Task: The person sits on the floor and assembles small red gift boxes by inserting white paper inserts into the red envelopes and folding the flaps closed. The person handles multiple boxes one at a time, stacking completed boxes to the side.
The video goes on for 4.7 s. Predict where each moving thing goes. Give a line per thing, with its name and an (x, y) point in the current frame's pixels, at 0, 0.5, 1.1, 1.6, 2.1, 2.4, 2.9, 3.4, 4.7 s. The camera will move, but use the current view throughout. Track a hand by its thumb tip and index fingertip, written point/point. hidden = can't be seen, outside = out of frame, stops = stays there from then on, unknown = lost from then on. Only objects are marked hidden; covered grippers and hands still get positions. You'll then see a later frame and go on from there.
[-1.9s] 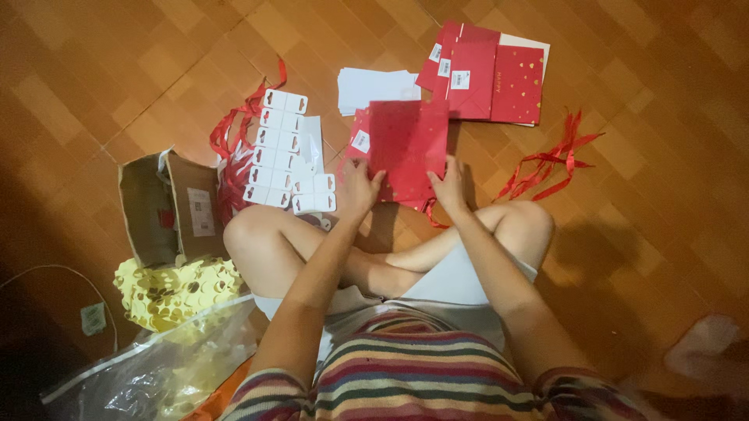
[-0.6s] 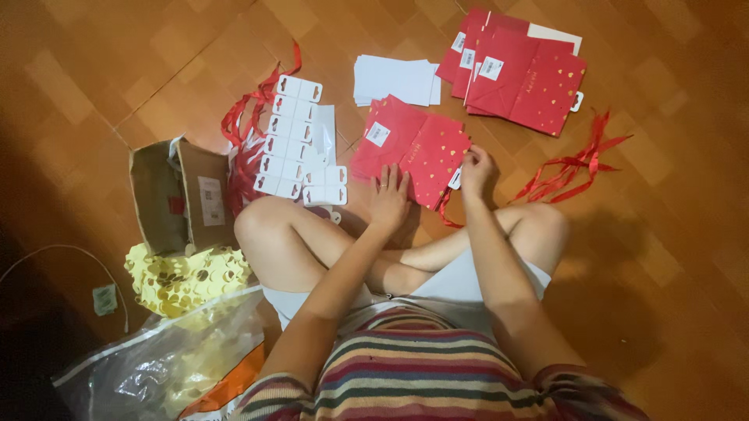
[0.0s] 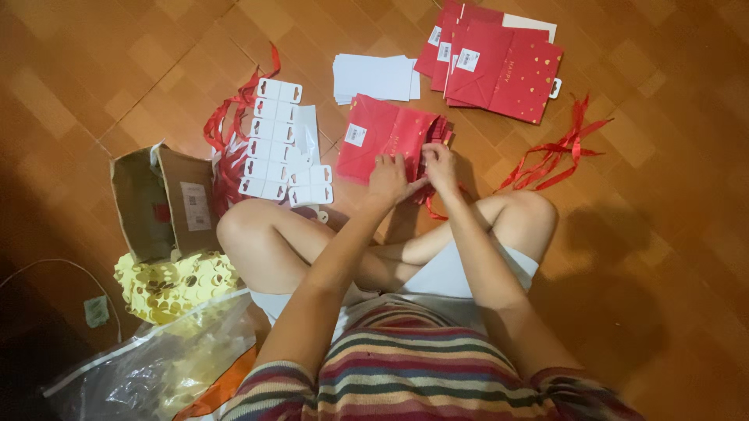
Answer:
red gift bag with gold hearts: (392, 144) (384, 140) (412, 141) (386, 164) (389, 157) (390, 154) (388, 150) (389, 151) (415, 152)
white paper insert: (374, 78) (374, 78) (374, 78) (374, 78) (374, 78) (368, 70) (388, 36) (409, 151) hidden
left hand: (424, 182)/(396, 162) (392, 171)/(391, 170) (399, 193)/(405, 180) (358, 164)/(356, 158) (363, 175)/(363, 172) (361, 187)/(368, 178) (360, 183)/(353, 159) (346, 168)/(344, 128) (373, 192)/(376, 151)
right hand: (428, 149)/(425, 145) (415, 177)/(410, 169) (399, 160)/(397, 145) (383, 186)/(379, 175) (398, 91)/(404, 64) (400, 104)/(393, 58) (409, 88)/(423, 29) (422, 169)/(413, 138) (422, 146)/(421, 138)

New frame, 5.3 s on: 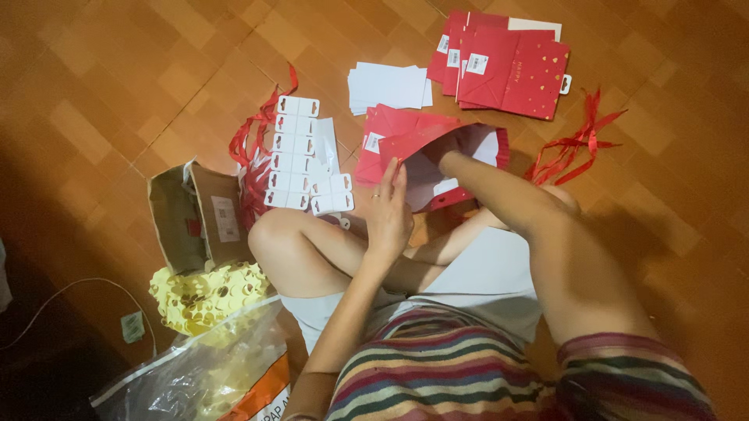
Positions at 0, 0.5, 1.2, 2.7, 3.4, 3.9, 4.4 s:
red gift bag with gold hearts: (442, 161) (442, 165) (440, 162) (442, 130) (438, 115) (433, 125) (478, 93)
left hand: (398, 205)/(401, 165) (393, 202)/(394, 163) (387, 176)/(389, 143) (411, 156)/(399, 142) (405, 150)/(392, 136) (413, 160)/(416, 156) (410, 179)/(414, 158)
right hand: (421, 137)/(423, 132) (402, 162)/(403, 155) (497, 141)/(483, 112) (455, 154)/(461, 126) (456, 148)/(480, 122) (443, 145)/(445, 139) (500, 112)/(498, 103)

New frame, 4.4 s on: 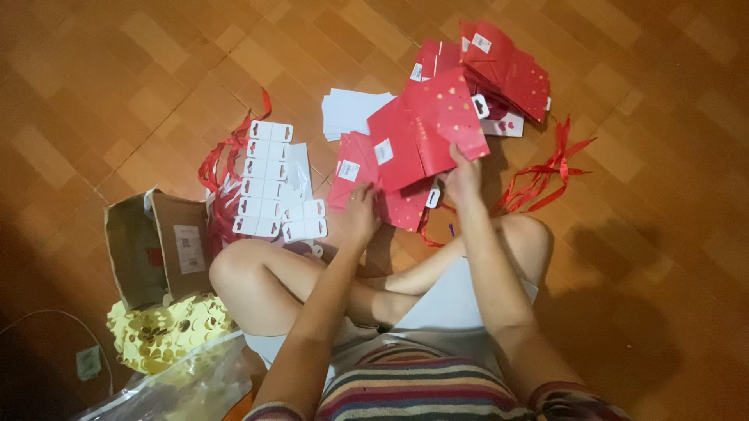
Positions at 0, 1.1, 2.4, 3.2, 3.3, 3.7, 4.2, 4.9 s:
red gift bag with gold hearts: (427, 129) (501, 86) stops
red gift bag with gold hearts: (382, 187) (367, 169) (371, 172) (397, 196) (396, 202) (352, 188) (336, 115) (338, 141)
white paper insert: (357, 113) (357, 113) (357, 113) (357, 113) (357, 113) (357, 113) (362, 116) (443, 93)
left hand: (372, 209)/(375, 188) (409, 229)/(392, 190) (383, 199)/(390, 184) (375, 214)/(389, 186) (377, 214)/(392, 188) (358, 189)/(363, 175) (354, 207)/(351, 184) (344, 212)/(345, 183)
right hand: (453, 145)/(453, 136) (390, 136)/(395, 132) (399, 214)/(398, 211) (372, 197)/(377, 194) (372, 200)/(377, 197) (386, 182)/(385, 190) (387, 141)/(383, 98) (427, 135)/(459, 88)

